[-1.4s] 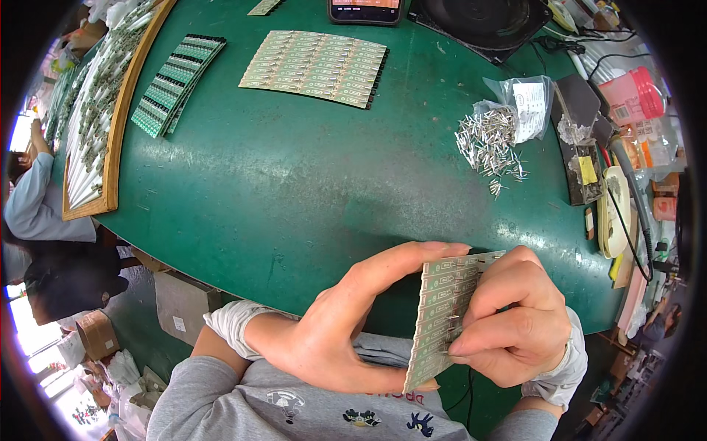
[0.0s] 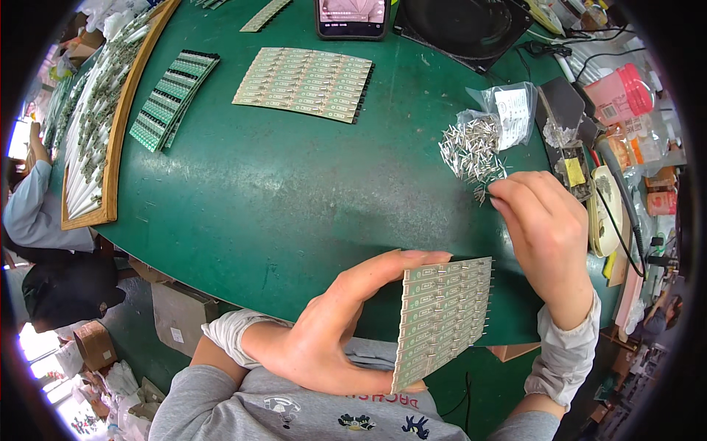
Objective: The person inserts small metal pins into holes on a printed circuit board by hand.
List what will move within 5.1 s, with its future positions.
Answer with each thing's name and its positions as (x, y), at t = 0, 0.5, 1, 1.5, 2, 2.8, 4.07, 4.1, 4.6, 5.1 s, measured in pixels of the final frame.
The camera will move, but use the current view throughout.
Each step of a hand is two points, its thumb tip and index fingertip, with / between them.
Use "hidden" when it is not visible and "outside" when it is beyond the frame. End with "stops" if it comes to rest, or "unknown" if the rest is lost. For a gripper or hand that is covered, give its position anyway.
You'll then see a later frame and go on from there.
small metal pin: hidden hidden (454, 342) (435, 346) (437, 350) hidden hidden hidden hidden hidden
left hand: (415, 390)/(415, 249) (415, 386)/(420, 252) (413, 385)/(405, 229) (411, 389)/(405, 229) (411, 392)/(408, 234) (410, 392)/(407, 234) (412, 386)/(405, 227) (412, 387)/(406, 228) (411, 389)/(406, 232) (412, 390)/(404, 234)
right hand: (504, 211)/(505, 191) (502, 206)/(503, 199) (456, 343)/(463, 337) (433, 362)/(438, 349) (440, 360)/(437, 354) (486, 303)/(479, 285) (447, 357)/(443, 354) (446, 358)/(441, 355) (450, 363)/(438, 359) (455, 371)/(440, 365)

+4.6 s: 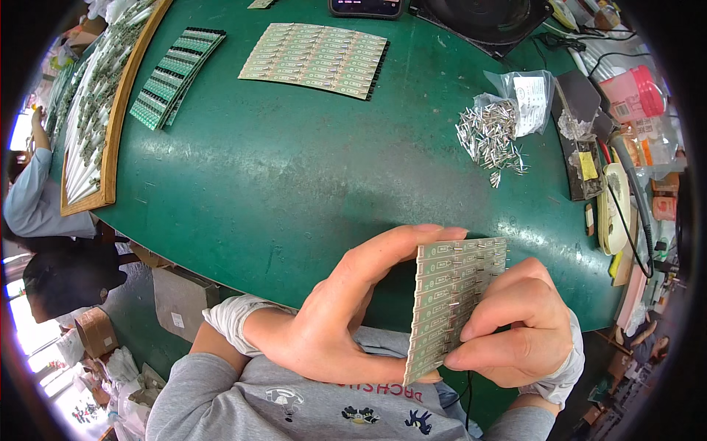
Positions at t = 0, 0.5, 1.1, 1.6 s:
green printed circuit board panel: (454, 301) (452, 304) (428, 276) (410, 271)
left hand: (420, 382)/(426, 213) (421, 382)/(424, 215) (409, 348)/(359, 196) (383, 362)/(324, 186)
right hand: (462, 356)/(452, 351) (466, 364)/(454, 358) (439, 351)/(442, 344) (385, 378)/(401, 371)

